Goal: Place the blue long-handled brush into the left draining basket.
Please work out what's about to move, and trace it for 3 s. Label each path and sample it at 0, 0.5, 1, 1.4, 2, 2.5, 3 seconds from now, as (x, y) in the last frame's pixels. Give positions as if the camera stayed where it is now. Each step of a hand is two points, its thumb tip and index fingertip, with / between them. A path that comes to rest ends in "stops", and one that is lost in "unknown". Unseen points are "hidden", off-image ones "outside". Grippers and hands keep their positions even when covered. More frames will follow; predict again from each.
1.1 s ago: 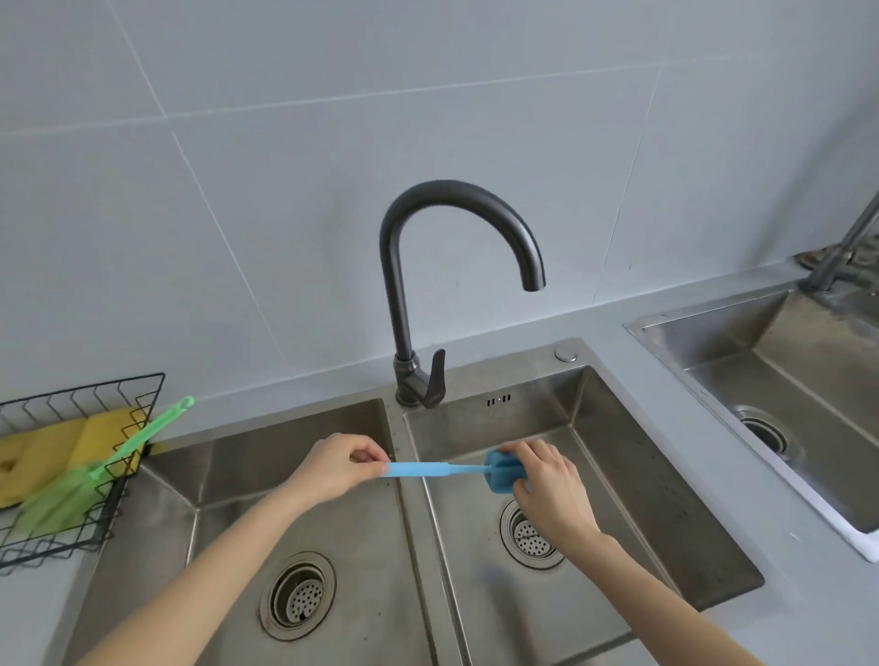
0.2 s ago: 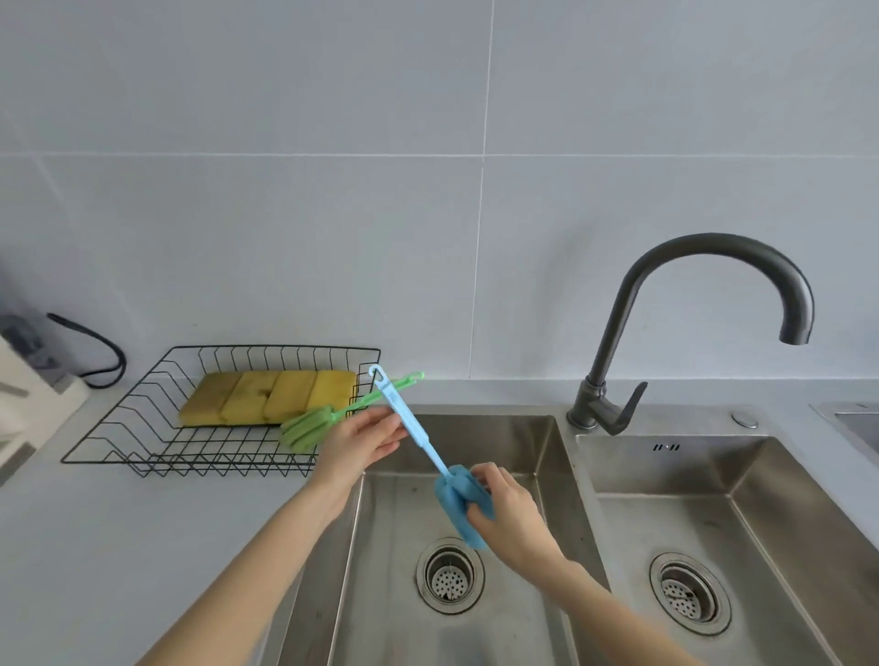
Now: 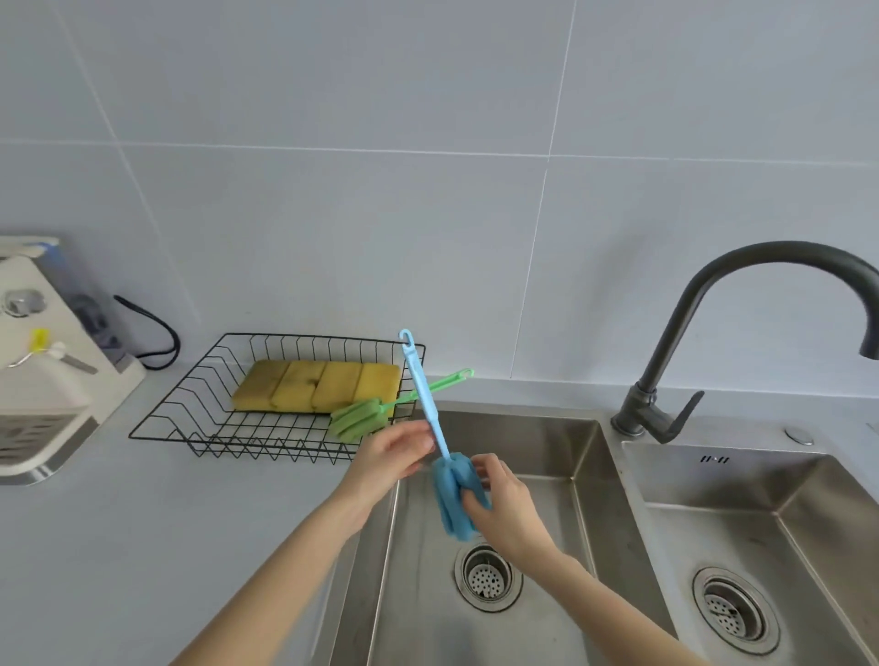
blue long-handled sponge brush: (438, 435) (376, 414) (367, 392) (368, 361) (398, 404) (397, 424) (398, 426)
left hand: (430, 442)/(436, 425) (374, 467)/(375, 426) (353, 439)/(359, 399) (341, 402)/(348, 364) (360, 432)/(369, 395) (353, 436)/(361, 417) (355, 439)/(362, 421)
right hand: (460, 485)/(459, 464) (384, 464)/(389, 448) (372, 382)/(378, 366) (397, 312)/(403, 309) (448, 381)/(437, 386) (439, 408)/(432, 411) (437, 406)/(451, 402)

